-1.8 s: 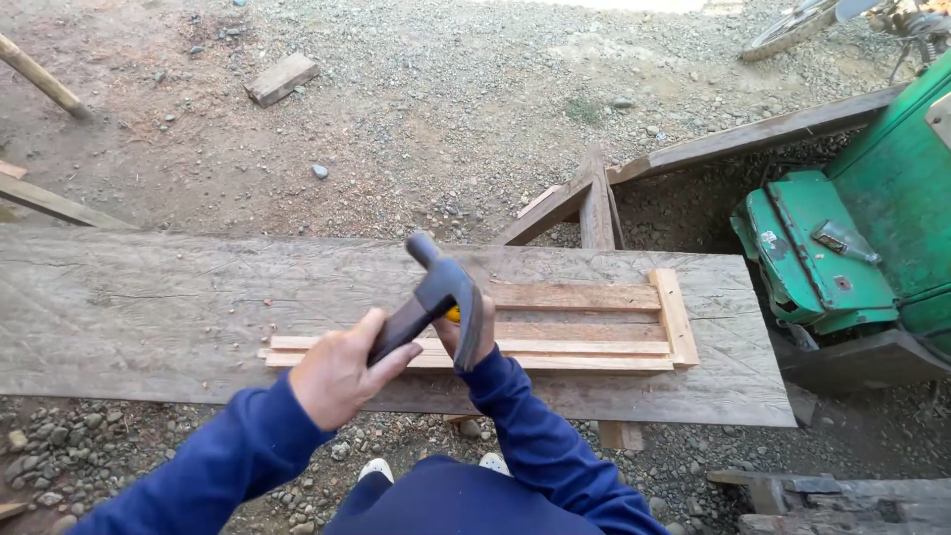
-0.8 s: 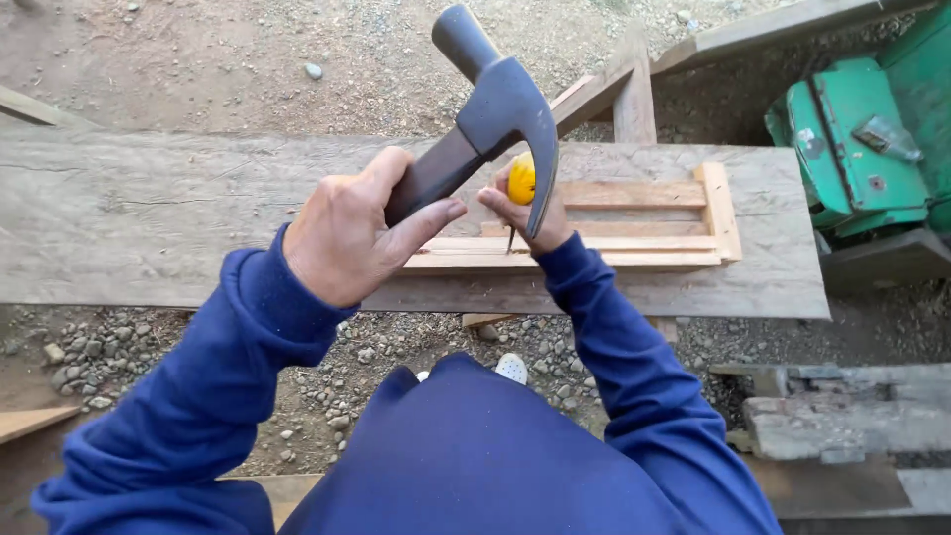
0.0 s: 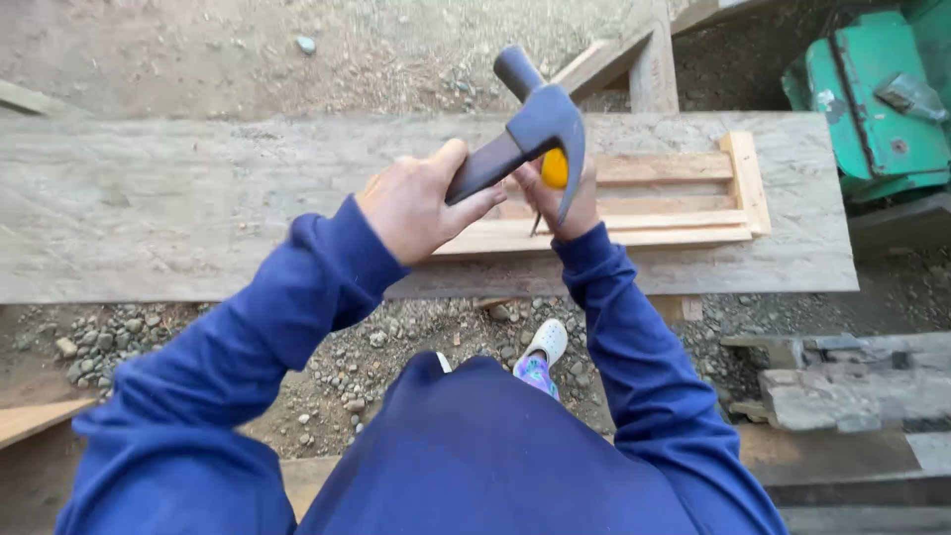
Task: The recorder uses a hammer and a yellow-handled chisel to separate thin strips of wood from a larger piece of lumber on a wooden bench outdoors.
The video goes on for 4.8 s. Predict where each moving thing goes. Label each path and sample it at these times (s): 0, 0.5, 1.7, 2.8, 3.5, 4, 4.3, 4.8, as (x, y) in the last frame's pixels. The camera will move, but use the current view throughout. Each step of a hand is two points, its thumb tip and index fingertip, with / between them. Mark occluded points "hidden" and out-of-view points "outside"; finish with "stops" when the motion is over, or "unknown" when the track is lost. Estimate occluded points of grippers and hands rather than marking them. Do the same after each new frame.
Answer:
claw hammer: (513, 146) (521, 161) (508, 142) (380, 264) (377, 257) (381, 268) stops
yellow-handled chisel: (553, 177) (550, 187) (548, 171) (480, 190) (442, 268) (659, 187) (711, 186) (642, 185)
left hand: (497, 201)/(457, 183) (503, 204)/(459, 177) (493, 195)/(471, 188) (393, 291)/(365, 300) (387, 305)/(362, 299) (392, 291)/(365, 303) stops
right hand: (515, 170)/(524, 161) (515, 171)/(525, 170) (515, 163)/(524, 164) (447, 168)/(472, 181) (408, 289)/(419, 265) (693, 148)/(678, 171) (767, 140)/(739, 172) (680, 149)/(660, 175)

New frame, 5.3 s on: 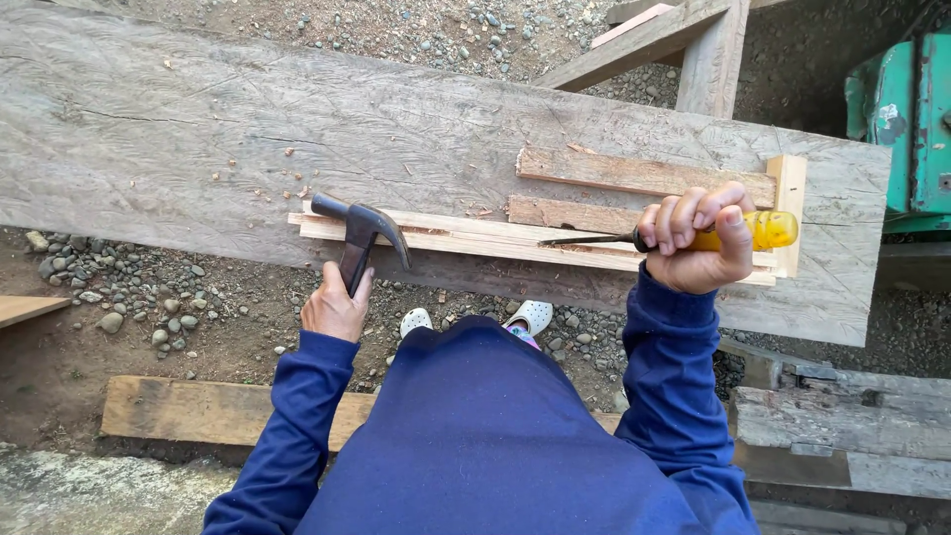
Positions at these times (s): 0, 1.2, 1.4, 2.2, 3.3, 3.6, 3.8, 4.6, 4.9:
right hand: (739, 210)/(705, 225) (751, 222)/(713, 234) (751, 223)/(713, 235) (746, 224)/(713, 234) (759, 230)/(721, 240) (757, 230)/(721, 238) stops

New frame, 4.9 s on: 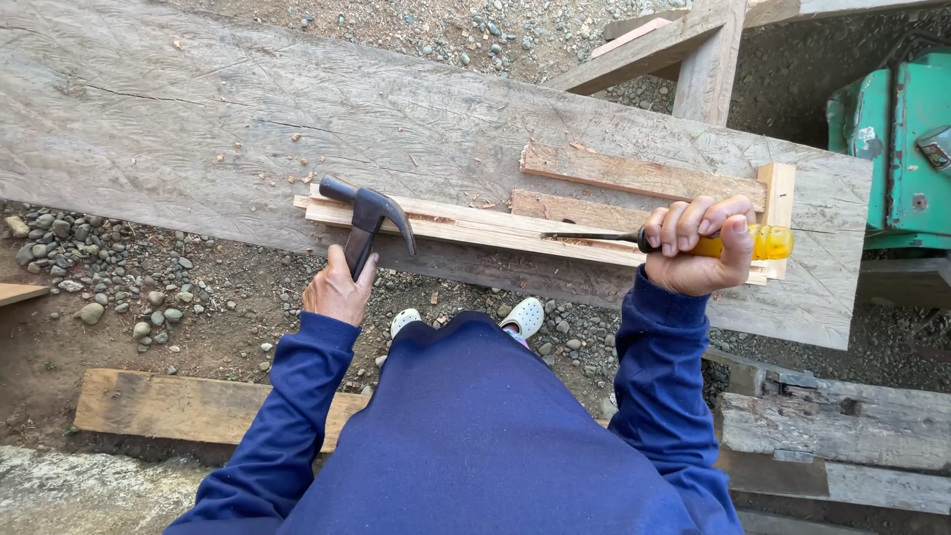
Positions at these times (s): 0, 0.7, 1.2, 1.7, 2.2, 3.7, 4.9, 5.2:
claw hammer: (363, 229) (363, 223) (358, 214) (560, 128) (588, 85) (527, 154) (356, 214) (344, 232)
yellow-handled chisel: (670, 239) (651, 221) (590, 188) (565, 188) (576, 191) (553, 194) (536, 207) (514, 210)
left hand: (372, 258)/(344, 267) (375, 252)/(344, 260) (368, 245)/(341, 258) (516, 212)/(455, 153) (547, 195)/(455, 151) (506, 268)/(440, 219) (377, 246)/(359, 267) (363, 258)/(335, 272)
right hand: (744, 220)/(712, 229) (655, 193)/(655, 203) (525, 192)/(558, 190) (513, 193)/(539, 182) (517, 198)/(549, 193) (514, 199)/(538, 187) (494, 195)/(522, 200) (470, 210)/(495, 196)

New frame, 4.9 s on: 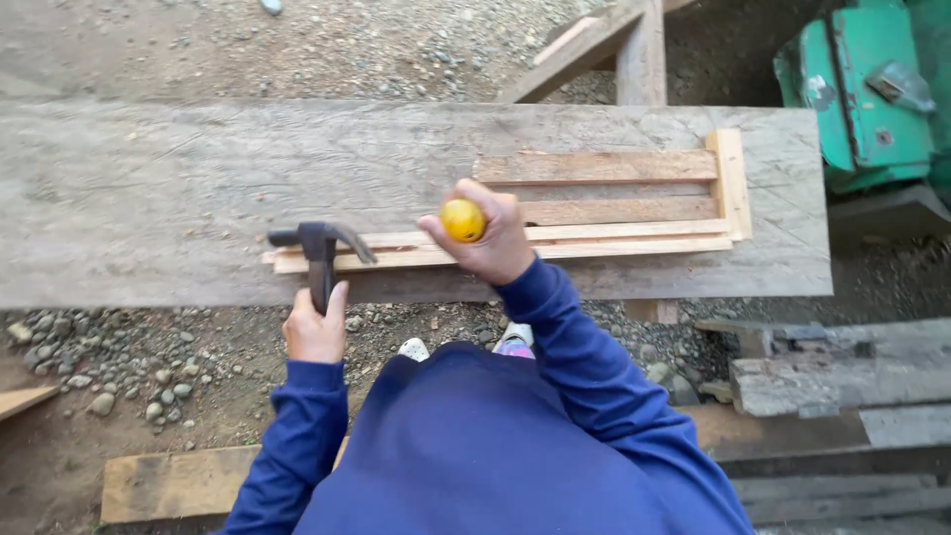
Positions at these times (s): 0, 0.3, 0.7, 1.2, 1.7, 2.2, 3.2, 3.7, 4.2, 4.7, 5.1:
claw hammer: (319, 260) (315, 278) (319, 279) (302, 276) (300, 265) (305, 266) (339, 288) stops
yellow-handled chisel: (465, 223) (444, 230) (426, 239) (406, 243) (389, 251) (381, 266) (640, 194) (634, 185) (609, 184) stops
left hand: (343, 285)/(332, 308) (336, 299)/(314, 316) (336, 332)/(333, 331) (342, 321)/(317, 324) (351, 312)/(321, 317) (354, 315)/(325, 320) (360, 307)/(333, 329) stops
right hand: (424, 220)/(451, 219) (402, 238)/(424, 221) (394, 256)/(400, 220) (368, 258)/(382, 223) (350, 267)/(356, 229) (343, 282)/(348, 249) (669, 158)/(663, 167) (654, 146)/(651, 160) (622, 156)/(621, 162) (590, 162)/(597, 165) (601, 157)/(607, 162)

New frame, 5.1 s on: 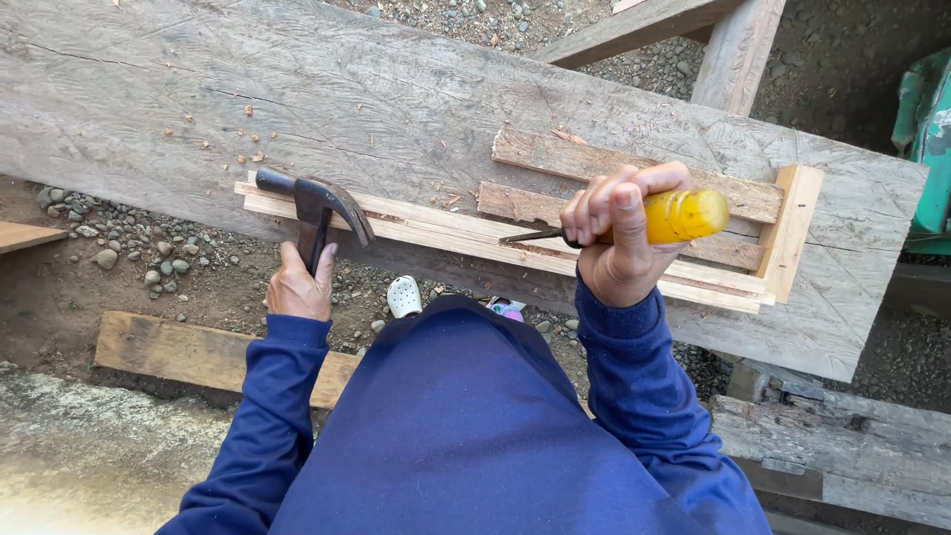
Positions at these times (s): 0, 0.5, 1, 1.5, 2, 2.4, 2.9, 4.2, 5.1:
claw hammer: (314, 220) (311, 219) (317, 214) (313, 214) (312, 213) (313, 212) (318, 211) (43, 301) (205, 274)
yellow-handled chisel: (617, 224) (552, 177) (518, 165) (517, 169) (517, 171) (435, 193) (389, 188) (405, 262) (413, 240)
left hand: (332, 247)/(302, 262) (330, 245)/(300, 260) (334, 244)/(302, 259) (332, 243)/(303, 260) (332, 243)/(303, 260) (333, 241)/(303, 257) (334, 240)/(305, 253) (101, 326)/(96, 311) (238, 341)/(184, 289)
right hand: (628, 190)/(636, 193) (513, 152)/(535, 148) (463, 150)/(486, 141) (463, 152)/(486, 142) (460, 154)/(486, 146) (370, 212)/(403, 181) (326, 223)/(351, 172) (362, 277)/(372, 242) (375, 253)/(393, 218)

